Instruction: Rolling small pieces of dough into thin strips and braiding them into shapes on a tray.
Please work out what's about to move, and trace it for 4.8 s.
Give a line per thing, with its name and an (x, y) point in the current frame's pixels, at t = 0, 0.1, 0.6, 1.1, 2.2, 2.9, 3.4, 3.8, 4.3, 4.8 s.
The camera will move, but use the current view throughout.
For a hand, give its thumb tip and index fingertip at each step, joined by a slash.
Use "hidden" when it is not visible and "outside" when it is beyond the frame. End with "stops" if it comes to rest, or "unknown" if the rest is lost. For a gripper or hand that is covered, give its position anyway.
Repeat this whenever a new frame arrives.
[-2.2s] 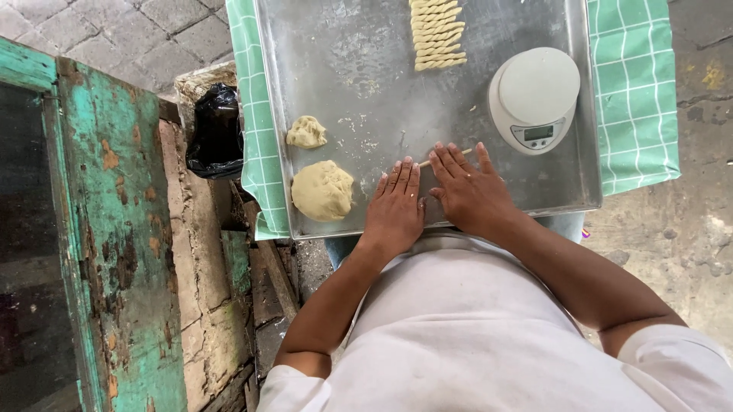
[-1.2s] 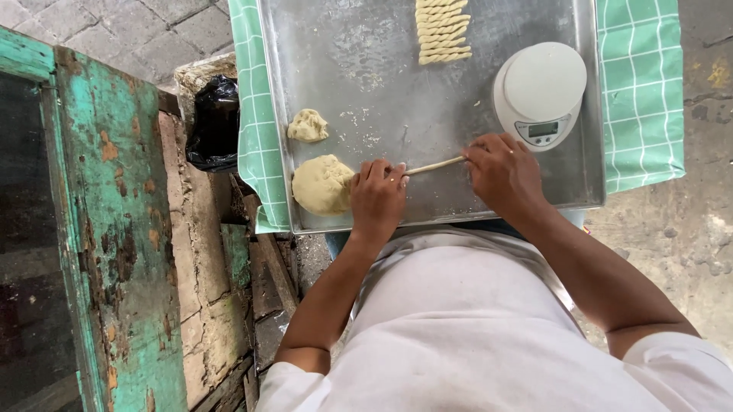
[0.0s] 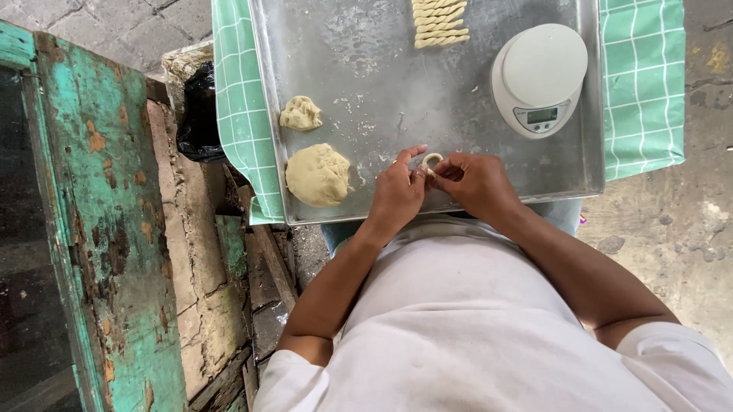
left hand: (420, 166)/(423, 148) (420, 162)/(424, 144) (430, 151)/(433, 148) (423, 174)/(424, 163) (420, 173)/(419, 166) (416, 167)/(414, 167) (414, 170)/(413, 165) (417, 170)/(413, 163) (411, 171)/(411, 167) (411, 171)/(411, 170)
right hand: (430, 181)/(433, 174) (437, 181)/(436, 173) (454, 168)/(451, 164) (453, 168)/(454, 162) (447, 168)/(453, 176) (445, 159)/(462, 172) (445, 150)/(456, 154) (447, 179)/(451, 176) (448, 173)/(445, 162) (448, 170)/(444, 162)

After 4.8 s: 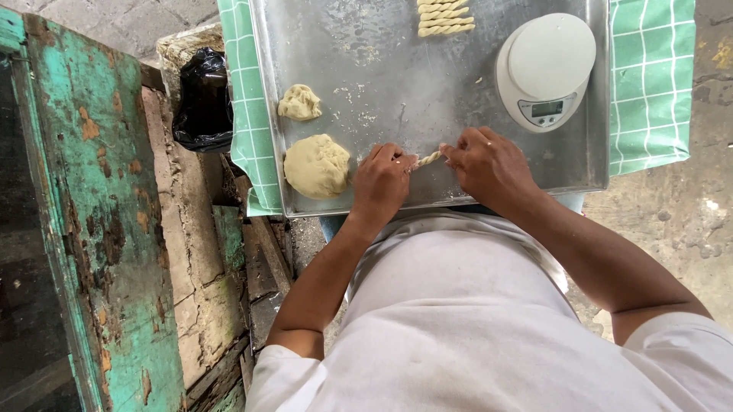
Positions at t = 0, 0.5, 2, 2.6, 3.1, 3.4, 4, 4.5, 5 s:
thin dough strip for a twist: (427, 159) (432, 162) (445, 35) stops
small dough lump: (300, 103) (300, 103) (300, 103) (303, 100) (306, 97) (296, 77) (315, 121) (370, 154) (388, 153)
left hand: (413, 164)/(412, 163) (414, 167)/(415, 164) (419, 41)/(420, 42) (338, 77)/(326, 61) (308, 114)/(298, 85) (303, 80)/(296, 68) (304, 92)/(304, 76) (366, 126)/(371, 118) (361, 143)/(430, 123)
right hand: (450, 164)/(446, 155) (446, 158)/(450, 157) (473, 23)/(475, 33) (441, 162)/(441, 150) (435, 189)/(436, 181) (435, 190)/(437, 181) (433, 192)/(439, 186) (424, 187)/(421, 154) (413, 188)/(402, 177)

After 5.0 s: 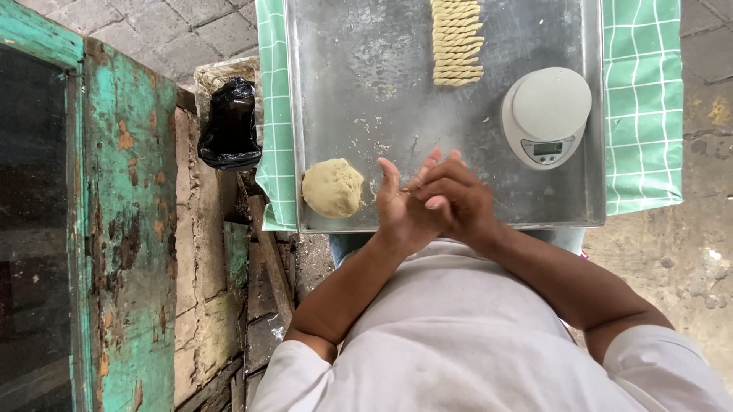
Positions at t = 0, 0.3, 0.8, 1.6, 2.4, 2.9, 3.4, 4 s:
small dough lump: (404, 175) (416, 174) (442, 172) (419, 174) (462, 183) (412, 179) (406, 169) (432, 204)
left hand: (379, 165)/(442, 152) (393, 170)/(436, 140) (463, 202)/(469, 158) (398, 147)/(447, 145) (453, 205)/(432, 129) (439, 161)/(441, 168) (422, 152)/(415, 171) (452, 230)/(446, 163)
right hand: (426, 206)/(416, 197) (454, 169)/(463, 208) (507, 156)/(426, 151) (413, 217)/(411, 141) (492, 132)/(461, 174) (526, 177)/(451, 123) (457, 212)/(448, 129) (440, 201)/(434, 190)

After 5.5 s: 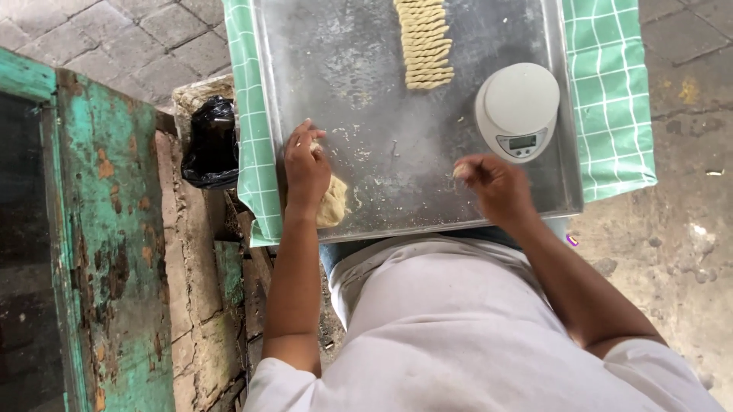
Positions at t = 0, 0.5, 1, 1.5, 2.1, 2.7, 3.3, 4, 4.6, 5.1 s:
tiny dough piece: (462, 171) (522, 92) (525, 94) (525, 94) (525, 94) (526, 98) (429, 192) (433, 187) (435, 186) (423, 191)
left hand: (317, 151)/(324, 136) (315, 150)/(326, 138) (317, 153)/(317, 127) (316, 153)/(321, 128) (315, 154)/(320, 128) (323, 139)/(312, 117) (429, 191)/(430, 188) (440, 197)/(432, 176) (428, 188)/(435, 173) (425, 189)/(429, 186)
right hand: (458, 167)/(459, 160) (526, 95)/(524, 90) (423, 227)/(420, 215) (421, 217)/(420, 211) (421, 216)/(419, 209) (527, 97)/(531, 90) (436, 185)/(429, 159) (436, 181)/(432, 192) (432, 184)/(423, 193) (432, 180)/(410, 196)

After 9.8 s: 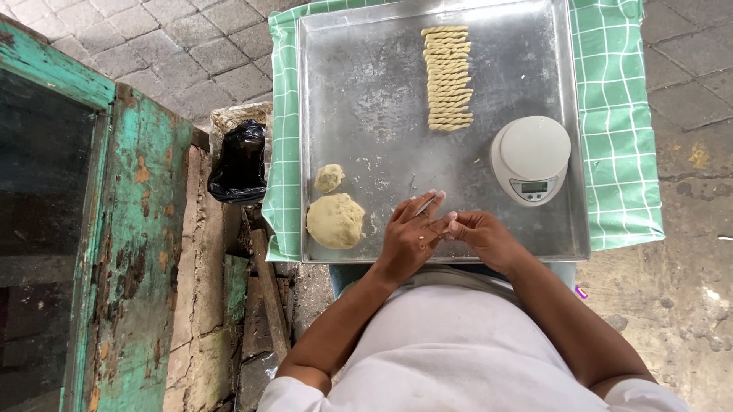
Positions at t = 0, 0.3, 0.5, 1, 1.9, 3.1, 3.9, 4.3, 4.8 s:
left hand: (450, 227)/(454, 217) (456, 232)/(445, 202) (456, 234)/(450, 211) (447, 226)/(446, 214) (450, 227)/(449, 214) (448, 226)/(446, 215) (445, 223)/(446, 215) (446, 223)/(447, 217) (448, 225)/(449, 208)
right hand: (446, 221)/(437, 229) (450, 215)/(445, 225) (452, 209)/(444, 220) (456, 206)/(426, 226) (446, 204)/(445, 247) (448, 211)/(432, 235) (446, 211)/(431, 235) (440, 218)/(433, 230) (444, 212)/(438, 224)

